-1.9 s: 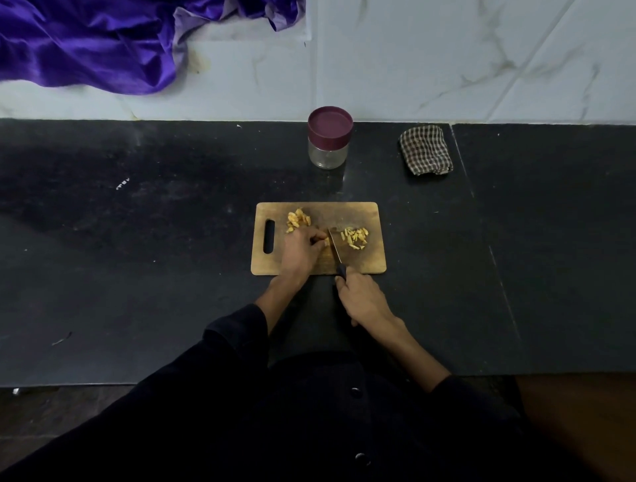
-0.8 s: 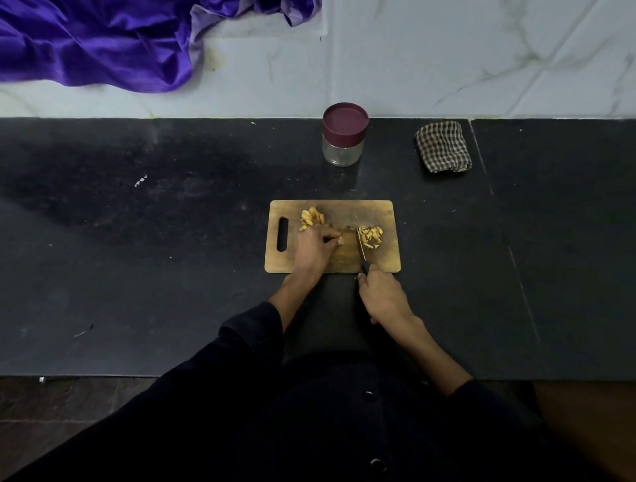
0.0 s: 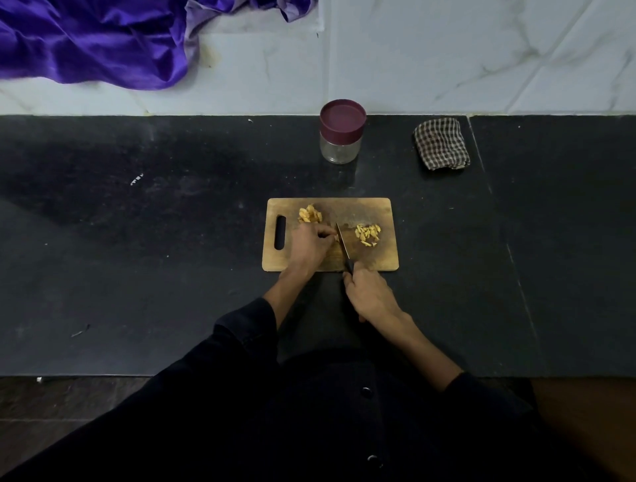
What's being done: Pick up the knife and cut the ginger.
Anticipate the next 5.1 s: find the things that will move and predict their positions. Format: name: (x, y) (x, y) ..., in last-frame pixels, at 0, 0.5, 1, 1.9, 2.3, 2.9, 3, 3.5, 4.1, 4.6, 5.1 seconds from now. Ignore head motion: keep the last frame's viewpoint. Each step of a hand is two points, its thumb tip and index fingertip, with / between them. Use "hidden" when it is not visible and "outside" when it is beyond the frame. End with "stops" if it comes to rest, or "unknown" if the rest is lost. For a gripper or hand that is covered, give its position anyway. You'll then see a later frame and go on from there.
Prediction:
small black-handled knife: (345, 248) (346, 256) (346, 249) (345, 254) (363, 254) (358, 251) (349, 250) (348, 237) stops
left hand: (332, 236)/(334, 231) (332, 236)/(333, 230) (331, 237)/(332, 231) (331, 236)/(333, 233) (331, 237)/(333, 232) (325, 238)/(331, 233) (326, 238)/(332, 234) (327, 245)/(333, 240) (305, 220)/(303, 205) (297, 219)/(299, 213) (309, 220)/(309, 212)
right hand: (343, 271)/(350, 275) (349, 279)/(354, 281) (344, 270)/(350, 277) (347, 277)/(353, 280) (357, 272)/(361, 278) (352, 269)/(359, 276) (349, 271)/(354, 277) (348, 256)/(354, 262) stops

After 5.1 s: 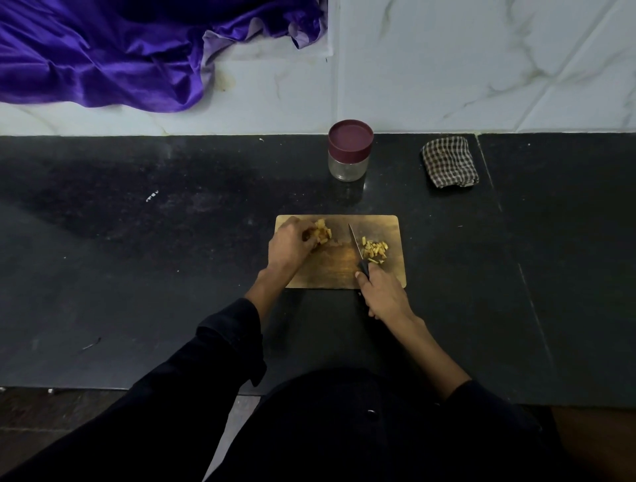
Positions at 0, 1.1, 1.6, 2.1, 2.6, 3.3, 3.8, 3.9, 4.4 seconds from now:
small black-handled knife: (360, 252) (361, 254) (361, 254) (361, 254) (360, 255) (360, 256) (348, 261) (348, 260) (351, 275)
left hand: (316, 237)/(317, 229) (327, 243)/(331, 237) (312, 248)/(311, 242) (334, 246)/(333, 239) (338, 256)/(343, 251) (337, 258)/(337, 246) stops
right hand: (357, 271)/(362, 278) (357, 270)/(362, 277) (358, 271)/(362, 278) (358, 271)/(362, 277) (357, 271)/(363, 279) (356, 275)/(362, 283) (347, 277)/(353, 283) (347, 276)/(352, 284) (352, 292)/(359, 299)

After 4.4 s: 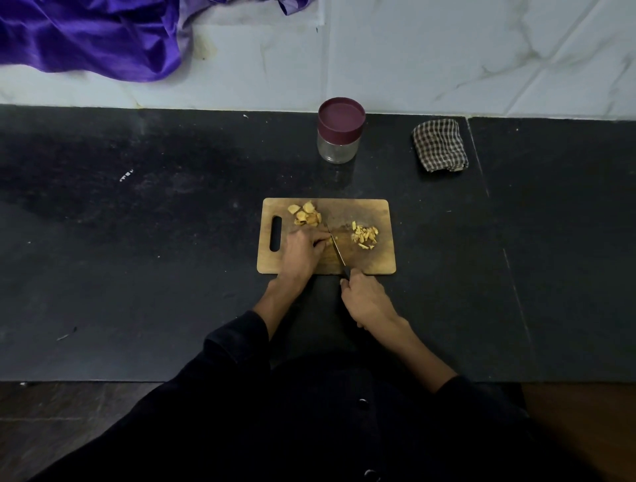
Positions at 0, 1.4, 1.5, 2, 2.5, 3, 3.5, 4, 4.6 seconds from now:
small black-handled knife: (341, 260) (339, 259) (336, 254) (352, 253) (335, 248) (339, 261) (361, 250) (335, 248) (334, 244)
right hand: (342, 277)/(349, 284) (339, 278)/(345, 283) (338, 274)/(343, 279) (349, 268)/(353, 280) (334, 265)/(342, 277) (338, 279)/(345, 285) (356, 265)/(361, 279) (335, 265)/(340, 278) (332, 263)/(338, 276)

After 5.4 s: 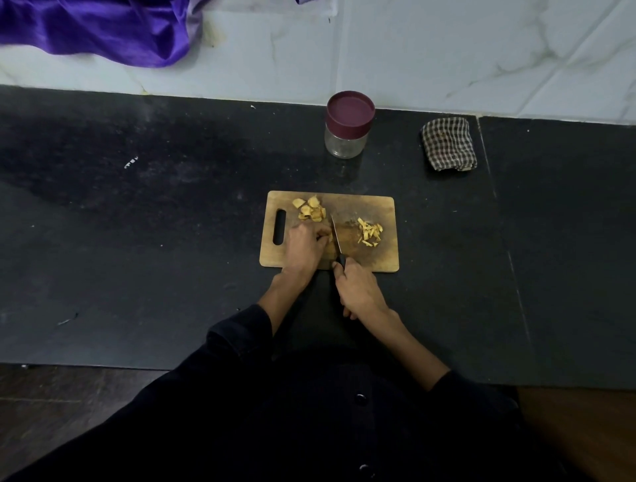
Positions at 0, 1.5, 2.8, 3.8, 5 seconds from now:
small black-handled knife: (338, 244) (336, 253) (361, 248) (358, 242) (356, 245)
left hand: (326, 237)/(329, 230) (321, 238)/(323, 229) (323, 237)/(324, 228) (300, 226)/(295, 215) (296, 205)/(295, 198)
right hand: (335, 262)/(340, 275) (336, 271)/(340, 284) (355, 263)/(360, 277) stops

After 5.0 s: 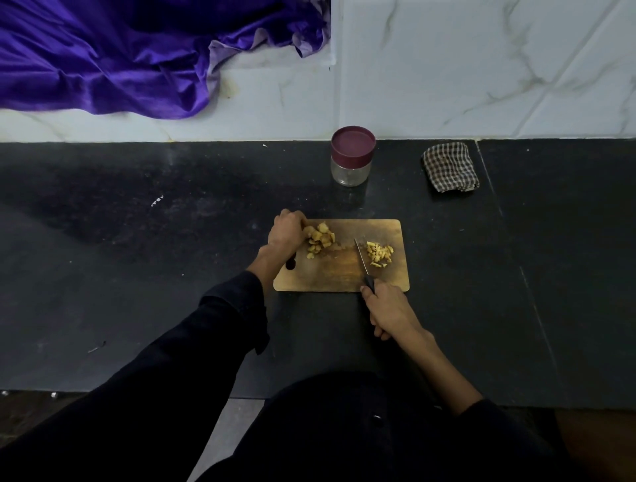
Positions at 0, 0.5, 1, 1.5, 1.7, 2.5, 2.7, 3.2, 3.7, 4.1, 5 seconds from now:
left hand: (306, 231)/(305, 225) (321, 245)/(324, 241) (318, 259)/(317, 250) (313, 257)/(309, 253) (326, 262)/(324, 258) (339, 272)/(337, 258) (340, 271)/(338, 261) (341, 260)/(344, 251) (341, 262)/(345, 257) (342, 264)/(345, 258) (338, 269)/(342, 264)

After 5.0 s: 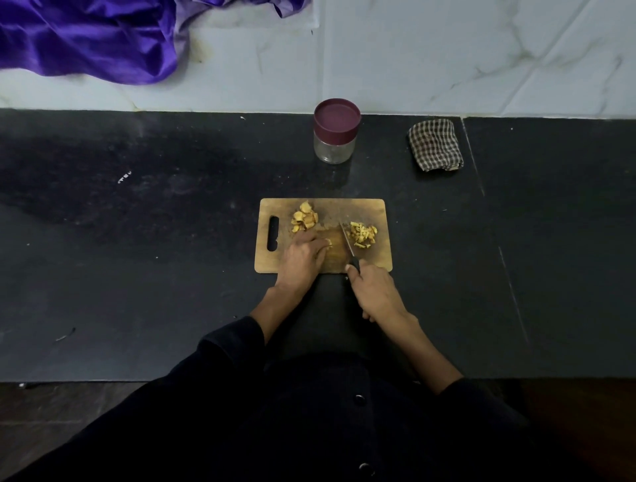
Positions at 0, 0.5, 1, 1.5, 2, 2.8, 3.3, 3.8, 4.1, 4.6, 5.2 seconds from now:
small black-handled knife: (351, 249) (339, 252) (340, 259) (344, 253) (336, 251) (337, 259) (347, 254) (342, 252) (335, 250) (332, 252) (345, 255)
left hand: (322, 250)/(326, 245) (320, 252)/(324, 245) (321, 250)/(325, 247) (320, 249)/(324, 247) (318, 251)/(324, 248) (320, 250)/(325, 247) (322, 250)/(324, 248) (319, 250)/(323, 245) (318, 251)/(324, 244) (320, 250)/(324, 251) (310, 258)/(321, 248)
right hand: (347, 265)/(352, 277) (337, 265)/(342, 279) (340, 276)/(347, 288) (342, 268)/(347, 281) (337, 268)/(343, 282) (338, 275)/(344, 285) (345, 269)/(350, 276) (340, 267)/(347, 280) (333, 267)/(340, 282) (333, 272)/(340, 282) (343, 271)/(348, 283)

